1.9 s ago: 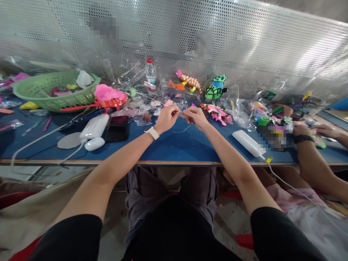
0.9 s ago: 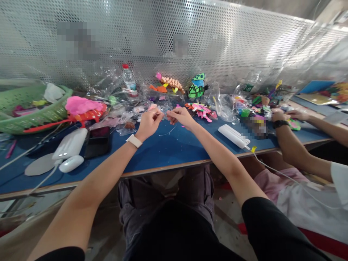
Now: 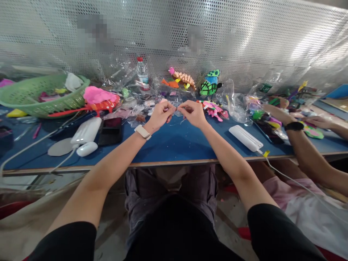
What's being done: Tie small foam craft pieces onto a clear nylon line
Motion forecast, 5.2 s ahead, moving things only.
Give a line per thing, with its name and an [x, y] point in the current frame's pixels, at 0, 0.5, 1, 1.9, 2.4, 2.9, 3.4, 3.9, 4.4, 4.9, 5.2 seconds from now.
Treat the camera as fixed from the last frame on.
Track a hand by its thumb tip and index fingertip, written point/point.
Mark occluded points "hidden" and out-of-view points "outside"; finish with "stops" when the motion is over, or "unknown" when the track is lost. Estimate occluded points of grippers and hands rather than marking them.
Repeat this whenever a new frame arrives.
left hand: [181, 106]/[172, 112] [181, 107]/[173, 113] [181, 107]/[172, 114] [181, 107]/[173, 113] [182, 108]/[174, 114] [181, 105]/[172, 112] [176, 103]/[171, 110] [172, 103]/[170, 106] [174, 107]/[176, 106] [180, 108]/[175, 114] [179, 108]/[176, 114]

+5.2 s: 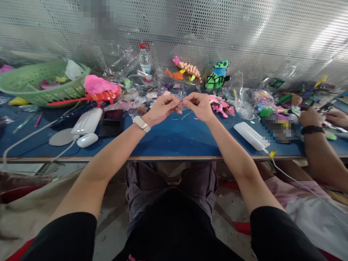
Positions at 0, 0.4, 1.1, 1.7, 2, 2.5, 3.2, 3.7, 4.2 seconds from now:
clear nylon line: [182, 107] [187, 102] [182, 107] [174, 108] [180, 103] [180, 106] [181, 109] [180, 108] [182, 101]
left hand: [183, 101]/[179, 108] [183, 106]/[182, 101] [186, 116]/[179, 105] [169, 83]/[173, 101] [177, 100]/[175, 99] [176, 103]/[180, 99] [179, 103]/[177, 107] [181, 100]/[176, 108] [181, 103]/[178, 99]
right hand: [180, 101]/[183, 104] [189, 88]/[191, 99] [180, 100]/[180, 111] [173, 110]/[174, 118] [184, 93]/[184, 104] [179, 101]/[181, 108] [178, 105]/[182, 114] [178, 104]/[180, 110] [187, 92]/[185, 99]

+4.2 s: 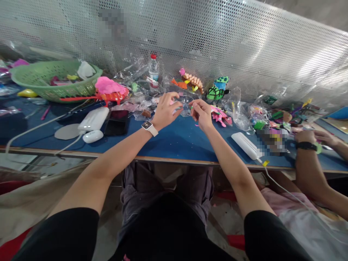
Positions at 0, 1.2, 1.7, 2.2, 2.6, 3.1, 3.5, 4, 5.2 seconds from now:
clear nylon line: [186, 107] [186, 106] [186, 107] [186, 104] [187, 107] [189, 106] [185, 104] [185, 107] [182, 114]
right hand: [193, 101]/[189, 106] [188, 105]/[184, 109] [187, 106]/[183, 110] [188, 104]/[184, 107] [191, 103]/[187, 107] [193, 102]/[189, 105] [189, 104]/[187, 108] [183, 107]/[183, 115] [182, 116]/[181, 118]

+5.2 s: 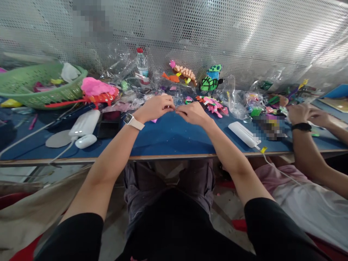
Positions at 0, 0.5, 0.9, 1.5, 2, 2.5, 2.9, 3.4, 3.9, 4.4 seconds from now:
clear nylon line: [175, 109] [177, 103] stops
left hand: [174, 109]/[173, 113] [173, 100]/[175, 99] [175, 102]/[178, 100] [179, 101]/[176, 98] [178, 101]/[177, 104] [178, 99]/[177, 102] [176, 97]/[174, 101] [177, 103]/[178, 104] [179, 106]/[177, 100] [180, 108]/[175, 95]
right hand: [176, 112]/[175, 114] [176, 102]/[176, 109] [178, 102]/[177, 109] [179, 101]/[179, 109] [177, 101]/[177, 108] [175, 104]/[176, 111] [173, 107]/[175, 112] [176, 103]/[177, 110] [176, 106]/[177, 112] [180, 101]/[179, 109]

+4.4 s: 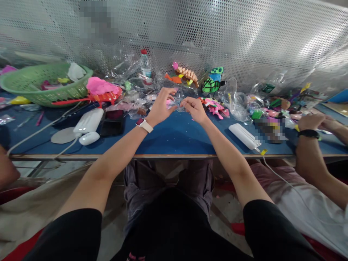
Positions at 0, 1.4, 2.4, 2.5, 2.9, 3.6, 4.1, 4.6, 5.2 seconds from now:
clear nylon line: [179, 105] [183, 97] [181, 100] [184, 102] [179, 104] [179, 104] [179, 106] [181, 97] [183, 102]
left hand: [182, 108]/[177, 96] [177, 100]/[173, 101] [174, 99]/[178, 97] [179, 106]/[183, 103] [177, 104]/[180, 101] [176, 103]/[180, 94] [178, 105]/[178, 95] [172, 100]/[174, 97] [177, 111]/[179, 107]
right hand: [182, 101]/[181, 109] [190, 93]/[185, 101] [182, 99]/[183, 105] [181, 99]/[182, 107] [177, 103]/[179, 110] [179, 105]/[178, 111] [179, 106]/[179, 111] [190, 93]/[186, 99] [190, 94]/[185, 99]

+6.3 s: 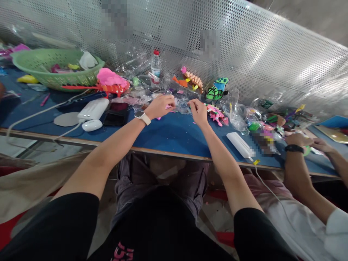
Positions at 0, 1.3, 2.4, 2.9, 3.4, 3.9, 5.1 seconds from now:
left hand: [179, 107]/[173, 109] [178, 100]/[180, 104] [181, 103]/[181, 103] [184, 104]/[179, 103] [184, 108]/[181, 102] [185, 104]/[178, 108] [178, 104]/[181, 101]
right hand: [190, 100]/[188, 106] [183, 105]/[178, 107] [183, 103]/[179, 106] [184, 102]/[180, 105] [184, 101]/[180, 107] [183, 102]/[178, 107] [182, 103]/[180, 109]

